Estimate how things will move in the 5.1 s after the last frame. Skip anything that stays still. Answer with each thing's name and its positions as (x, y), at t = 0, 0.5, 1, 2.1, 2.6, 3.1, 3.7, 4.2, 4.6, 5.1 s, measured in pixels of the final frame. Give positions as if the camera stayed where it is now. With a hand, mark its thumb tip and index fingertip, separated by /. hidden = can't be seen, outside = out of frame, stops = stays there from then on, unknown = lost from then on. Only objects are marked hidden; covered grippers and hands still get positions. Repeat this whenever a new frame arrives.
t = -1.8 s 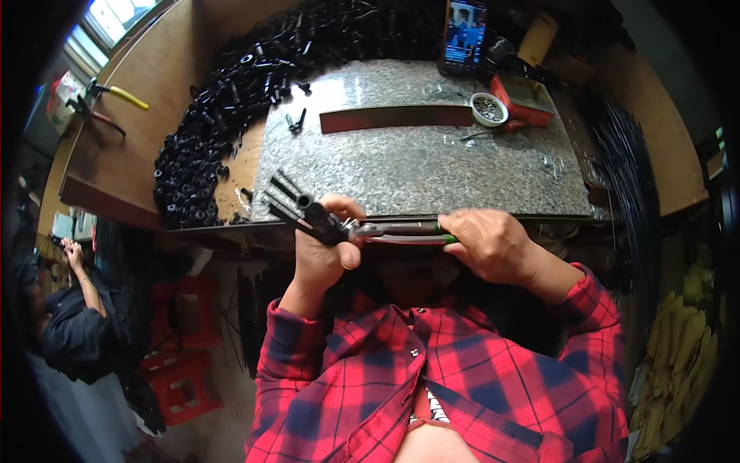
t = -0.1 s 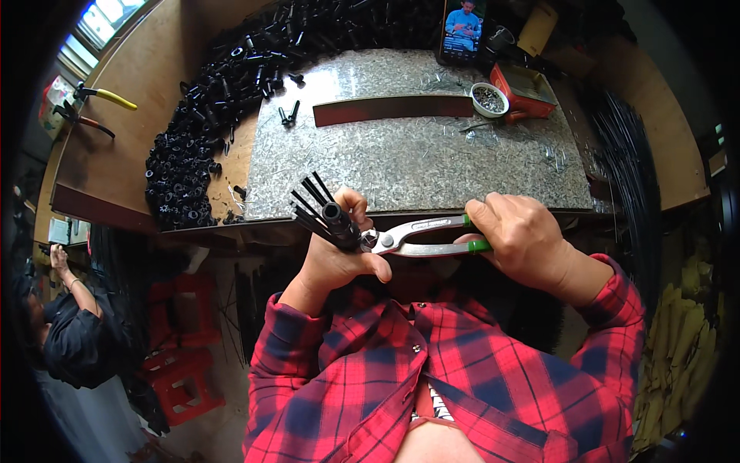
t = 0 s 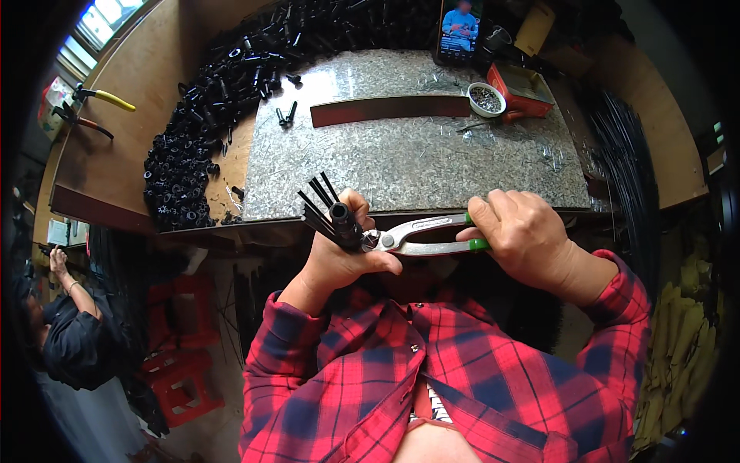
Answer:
green-handled metal pincers: (439, 235) (420, 240) (450, 197) (455, 193) (447, 203) (451, 209) (443, 251) (438, 249) (437, 265) (438, 257)
black umbrella rib assembly: (342, 229) (320, 216) (294, 210) (329, 218) (338, 218) (339, 215) (331, 242) (321, 241) (327, 241) (333, 238)
left hand: (396, 274)/(357, 218) (319, 240)/(342, 209) (313, 231)/(325, 216) (388, 250)/(347, 229) (399, 243)/(353, 226) (397, 237)/(359, 223) (376, 282)/(354, 233) (379, 278)/(366, 222) (382, 286)/(375, 232) (388, 278)/(380, 233)
right hand: (469, 233)/(481, 212) (439, 268)/(452, 237) (469, 221)/(492, 209) (487, 190)/(499, 166) (478, 197)/(494, 183) (490, 201)/(506, 205) (476, 266)/(493, 244) (469, 281)/(475, 228) (472, 301)/(473, 266) (470, 291)/(471, 265)

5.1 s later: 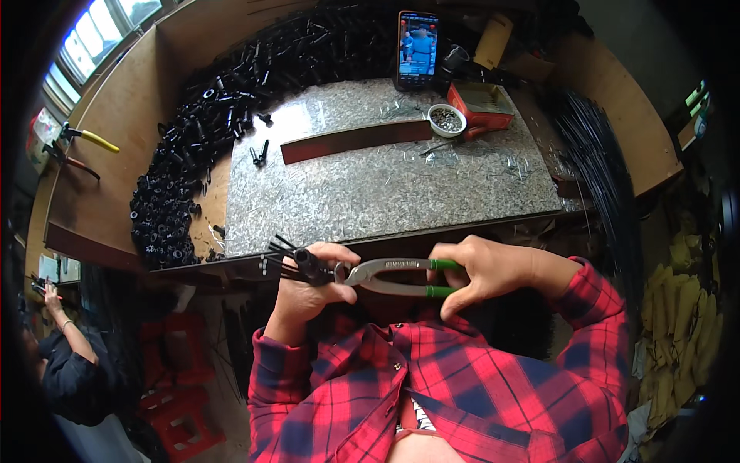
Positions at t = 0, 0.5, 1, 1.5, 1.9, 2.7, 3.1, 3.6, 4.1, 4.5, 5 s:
green-handled metal pincers: (409, 277) (397, 264) (400, 259) (436, 155) (429, 114) (394, 119) (345, 201) (320, 229) (319, 236) (340, 217) (344, 233)
black umbrella rib assembly: (309, 267) (317, 261) (320, 257) (300, 250) (296, 257) (310, 253) (314, 259) (305, 263) (301, 265) stops
left hand: (363, 300)/(352, 259) (359, 304)/(348, 233) (374, 282)/(344, 238) (355, 268)/(325, 225) (352, 273)/(321, 227) (364, 264)/(337, 224) (366, 270)/(338, 218) (356, 270)/(331, 226) (347, 265)/(325, 232) (343, 268)/(313, 235) (350, 271)/(312, 227)
right hand: (443, 305)/(442, 280) (442, 274)/(409, 253) (416, 280)/(428, 264) (454, 161)/(458, 155) (455, 126)/(454, 122) (392, 143)/(401, 147) (339, 213)/(346, 206) (339, 226)/(337, 214) (338, 234)/(333, 221) (328, 253)/(330, 243) (325, 263)/(330, 256)

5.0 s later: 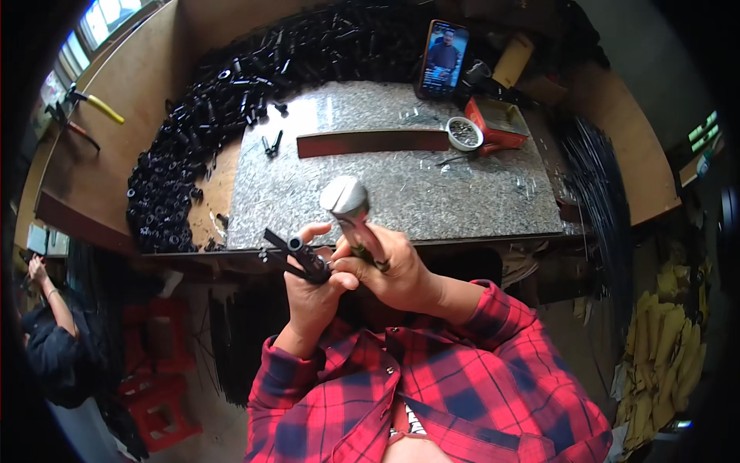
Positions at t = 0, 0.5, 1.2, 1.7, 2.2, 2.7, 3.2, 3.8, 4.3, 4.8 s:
green-handled metal pincers: (361, 236) (350, 241) (333, 287) (316, 226) (353, 265) (363, 269) (363, 263) (374, 268) (373, 270) (377, 265)
black umbrella rib assembly: (308, 262) (305, 263) (296, 259) (279, 271) (247, 277) (265, 278) (272, 273) (289, 265) (279, 271) (275, 273)
left hand: (363, 275)/(326, 225) (359, 281)/(325, 224) (353, 273)/(327, 226) (329, 306)/(311, 223) (293, 299)/(294, 240) (316, 306)/(319, 260) (320, 304)/(325, 250) (347, 282)/(331, 250) (345, 282)/(322, 253) (340, 294)/(320, 254)
right hand: (339, 265)/(344, 258) (334, 267)/(342, 260) (334, 277)/(340, 260) (312, 280)/(326, 260) (384, 277)/(351, 239) (392, 267)/(357, 245) (395, 253)/(362, 238) (409, 270)/(371, 239) (410, 271)/(372, 241) (416, 262)/(375, 234)

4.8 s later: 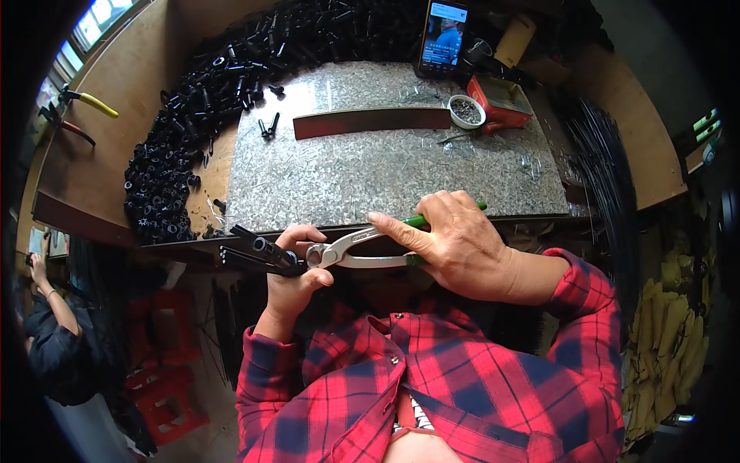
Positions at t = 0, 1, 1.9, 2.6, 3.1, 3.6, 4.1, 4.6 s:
green-handled metal pincers: (379, 247) (396, 195) (415, 178) stops
black umbrella rib assembly: (274, 258) (255, 249) (235, 366) (297, 418) (479, 363) (540, 294) (384, 258) (412, 239)
left hand: (341, 278)/(320, 237) (293, 229)/(291, 245) (286, 309)/(274, 332) unknown
right hand: (420, 243)/(376, 214) (399, 227)/(404, 180) (424, 172)/(437, 149) (420, 295)/(425, 298) (509, 403)/(499, 334) (457, 313)/(475, 307) (370, 292)/(400, 283) (416, 247)/(413, 225)

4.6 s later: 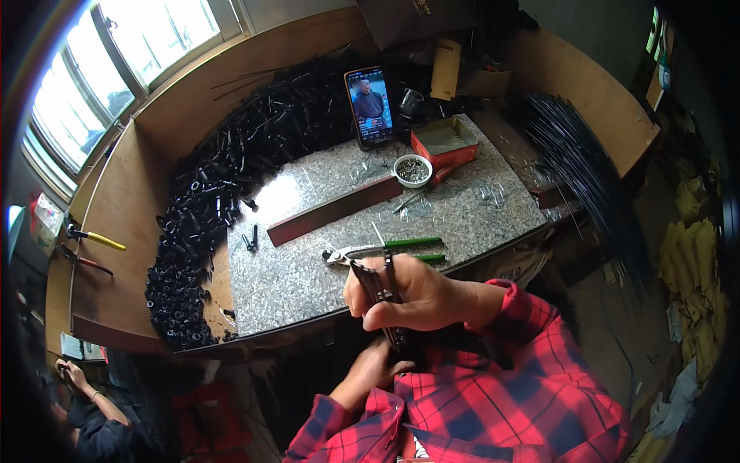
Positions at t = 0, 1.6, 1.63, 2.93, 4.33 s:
black umbrella rib assembly: (386, 310) (385, 294) stops
left hand: (408, 358)/(399, 339) (296, 191)/(300, 187) stops
right hand: (362, 330)/(364, 309) (414, 146)/(385, 143) (414, 147)/(384, 143) (416, 147)/(392, 145) (376, 120)/(373, 84)

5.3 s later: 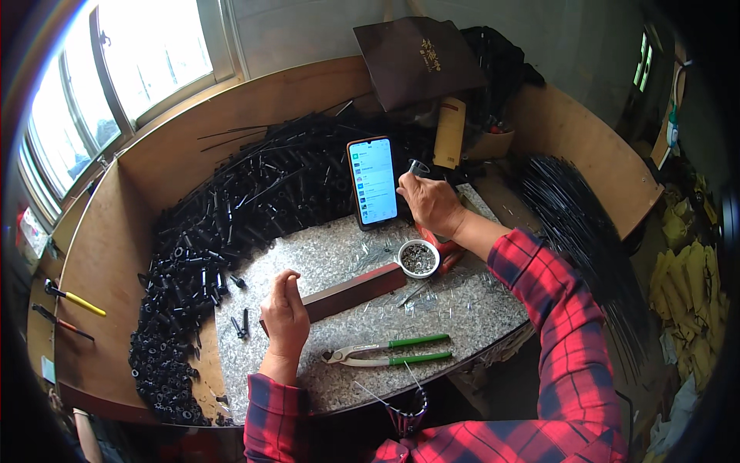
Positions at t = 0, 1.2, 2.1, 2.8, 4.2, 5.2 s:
right hand: (400, 190)/(408, 187) (385, 176)/(400, 167) (415, 176)/(413, 168) (407, 164)/(408, 161) (396, 192)/(401, 168) (391, 196)/(390, 190)

